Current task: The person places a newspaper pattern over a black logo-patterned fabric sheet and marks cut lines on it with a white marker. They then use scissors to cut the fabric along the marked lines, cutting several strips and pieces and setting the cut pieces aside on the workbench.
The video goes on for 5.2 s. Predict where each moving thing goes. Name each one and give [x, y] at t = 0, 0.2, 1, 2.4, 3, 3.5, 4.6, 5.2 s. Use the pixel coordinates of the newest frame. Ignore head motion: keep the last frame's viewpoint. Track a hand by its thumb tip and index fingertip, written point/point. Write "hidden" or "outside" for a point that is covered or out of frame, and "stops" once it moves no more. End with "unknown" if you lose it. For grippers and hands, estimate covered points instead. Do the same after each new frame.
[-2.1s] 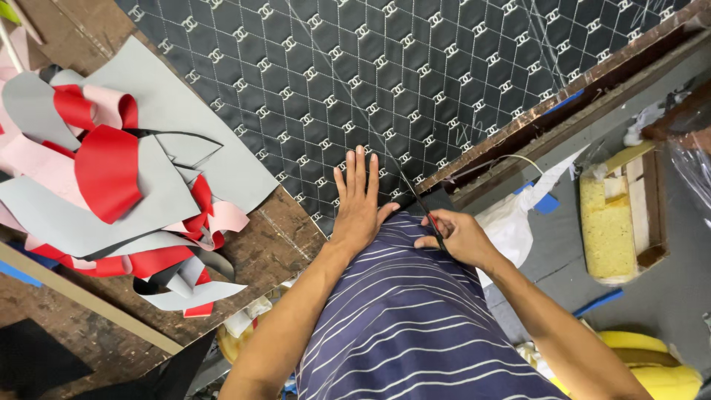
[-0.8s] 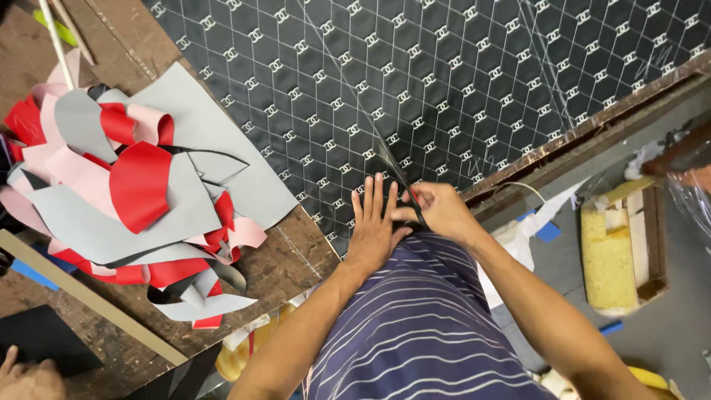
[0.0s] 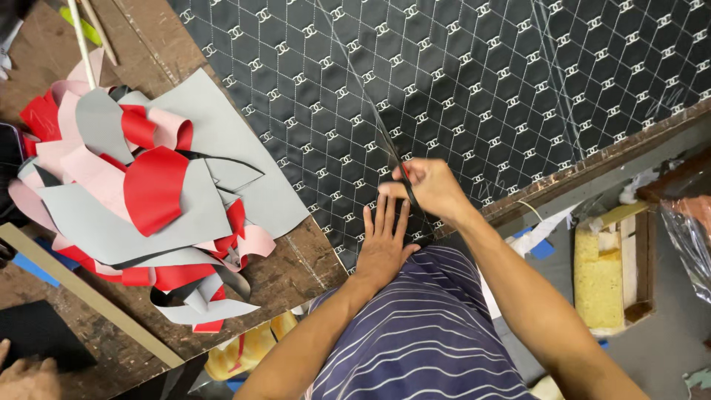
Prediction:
scissors with red and black handles: [399, 166] [396, 157] [371, 102] [351, 64] [567, 184] outside outside outside
left hand: [420, 248]/[404, 202] [421, 248]/[406, 202] [423, 250]/[409, 203] [418, 239]/[401, 194] [457, 221]/[456, 174] [436, 206]/[442, 160] [544, 133]/[508, 120] outside
right hand: [385, 189]/[394, 182] [381, 182]/[392, 177] [354, 131]/[368, 127] [327, 98]/[347, 99] [545, 207]/[546, 207] [691, 210]/[682, 210] outside outside

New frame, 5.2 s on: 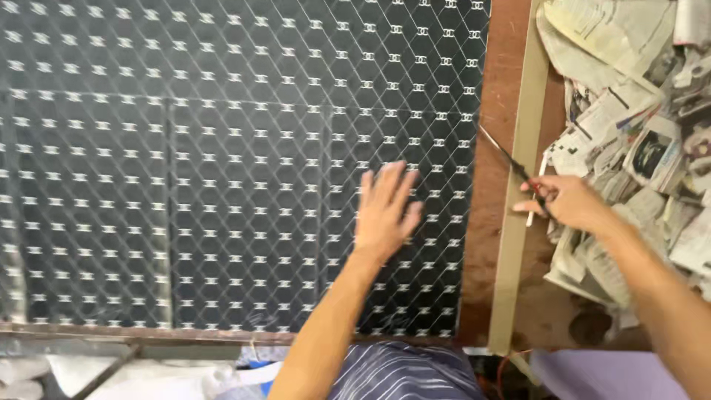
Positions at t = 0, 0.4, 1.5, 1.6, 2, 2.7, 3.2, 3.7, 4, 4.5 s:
scissors with red and black handles: [522, 174] [534, 136] [515, 136] [504, 136] [498, 132] [466, 126] [445, 122] [426, 121] [414, 120] [410, 119]
left hand: [414, 206]/[409, 172] [454, 209]/[453, 174] [452, 212]/[452, 179] [453, 211]/[452, 178] [453, 210]/[452, 177] [455, 209]/[453, 175] [456, 209]/[453, 174] [456, 208]/[453, 174] [457, 210]/[453, 174] [433, 187]/[427, 159]
right hand: [514, 209]/[522, 191] [555, 167]/[549, 150] [545, 159]/[537, 149] [537, 157]/[531, 147] [524, 152]/[518, 143] [485, 156]/[485, 139] [464, 151]/[460, 135] [444, 148]/[440, 134] [433, 148]/[431, 130] [426, 144]/[425, 131]

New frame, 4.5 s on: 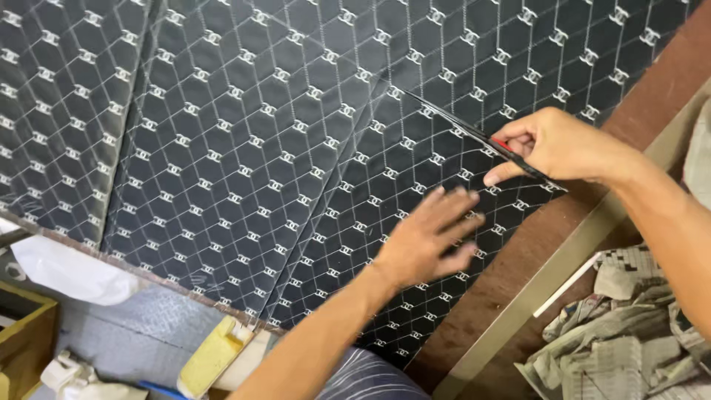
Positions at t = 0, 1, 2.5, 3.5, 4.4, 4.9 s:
scissors with red and black handles: [482, 139] [449, 121] [387, 83] [330, 50] [273, 17] [260, 5]
left hand: [466, 236]/[478, 202] [377, 168]/[378, 120] [380, 169]/[379, 120] [381, 168]/[380, 120] [380, 167]/[379, 120] [385, 169]/[385, 123]
right hand: [485, 182]/[491, 160] [455, 169]/[461, 147] [392, 129]/[403, 112] [339, 98]/[350, 82] [280, 68]/[301, 51] [266, 60]/[284, 40]

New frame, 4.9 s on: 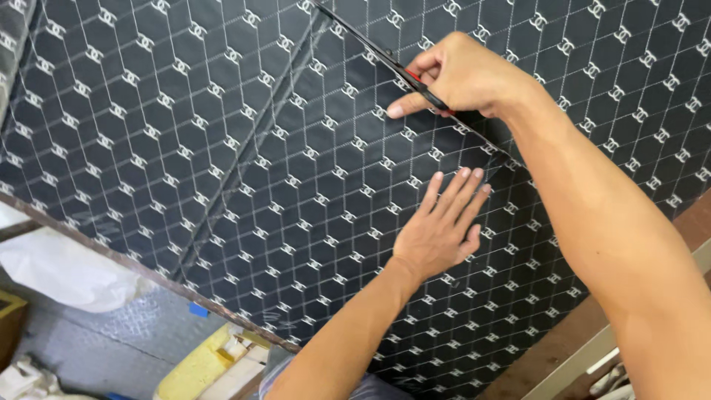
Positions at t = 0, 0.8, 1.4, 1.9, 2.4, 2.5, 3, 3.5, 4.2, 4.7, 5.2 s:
scissors with red and black handles: [396, 67] [403, 82] [372, 59] [339, 34] [316, 13] [314, 10] outside outside outside outside outside
left hand: [476, 227]/[484, 185] [317, 119]/[317, 57] [320, 128]/[320, 68] [321, 127]/[321, 70] [322, 127]/[322, 68] [322, 127]/[323, 68] [322, 126]/[323, 69] [322, 128]/[323, 70] [323, 124]/[324, 68] [230, 53]/[238, 37] outside
right hand: [394, 118]/[404, 98] [398, 127]/[408, 108] [371, 110]/[381, 92] [336, 85]/[352, 73] [313, 61]/[332, 49] [309, 58]/[330, 47] [276, 34]/[298, 23] outside outside outside [237, 3]/outside

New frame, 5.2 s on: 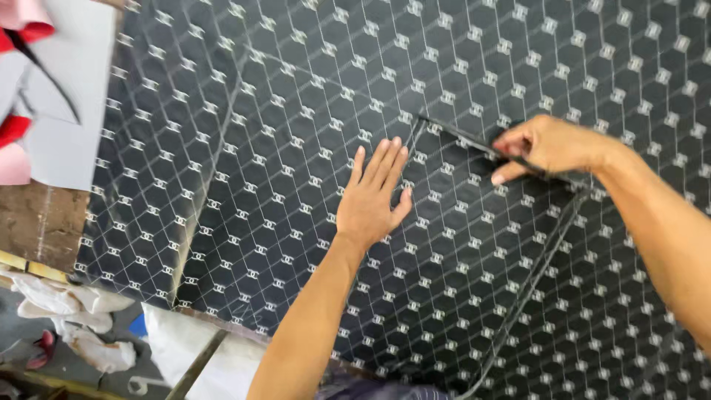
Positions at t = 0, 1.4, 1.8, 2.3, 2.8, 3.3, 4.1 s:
scissors with red and black handles: [491, 150] [440, 131] [419, 120] [392, 110] [365, 99] [343, 88] [327, 82]
right hand: [494, 185]/[491, 162] [449, 170]/[451, 153] [428, 160]/[429, 142] [398, 147]/[405, 131] [376, 134]/[381, 120] [354, 128]/[364, 113] [335, 122]/[344, 103]

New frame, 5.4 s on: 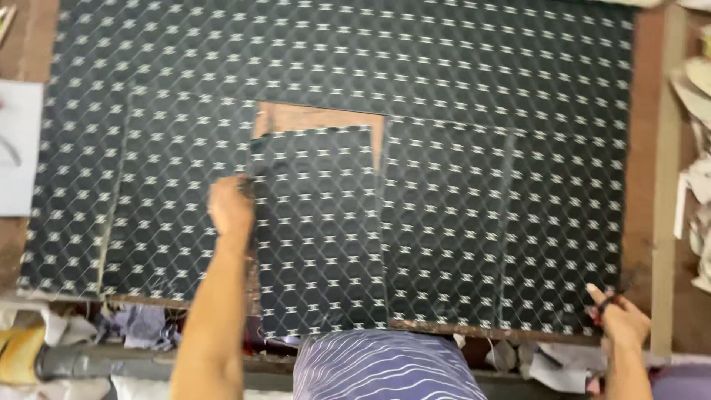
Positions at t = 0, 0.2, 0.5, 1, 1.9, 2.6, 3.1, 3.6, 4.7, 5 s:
scissors with red and black handles: [609, 298] [636, 296] [639, 278] [448, 242] [287, 219] [549, 201] [627, 280] [657, 274] [652, 279] [652, 279]
black logo-patterned fabric panel: [319, 231] [321, 235] [318, 255] [305, 234] [307, 247] [300, 229] [298, 228] [303, 232] [301, 226] [301, 226]
thin fabric strip: [249, 222] [214, 178] [174, 212] [239, 237] [212, 236] [198, 328] hidden hidden hidden hidden
thin fabric strip: [507, 228] [507, 228] [507, 228] [507, 228] [507, 228] [507, 228] [507, 228] [507, 228] [515, 228] [561, 318]
left hand: [239, 181]/[245, 166] [167, 167]/[178, 151] [132, 207]/[150, 189] [224, 266]/[229, 245] [205, 272]/[204, 252] [208, 349]/[188, 339] [397, 253]/[386, 225] [367, 245]/[360, 228] [377, 294]/[350, 267] [371, 288]/[352, 263]
right hand: [586, 273]/[595, 290] [590, 284]/[625, 293] [600, 278]/[628, 271] [449, 280]/[440, 264] [309, 248]/[302, 227] [515, 215]/[537, 208] [592, 281]/[613, 273] [627, 278]/[650, 270] [516, 256]/[522, 249] [528, 380]/[522, 374]

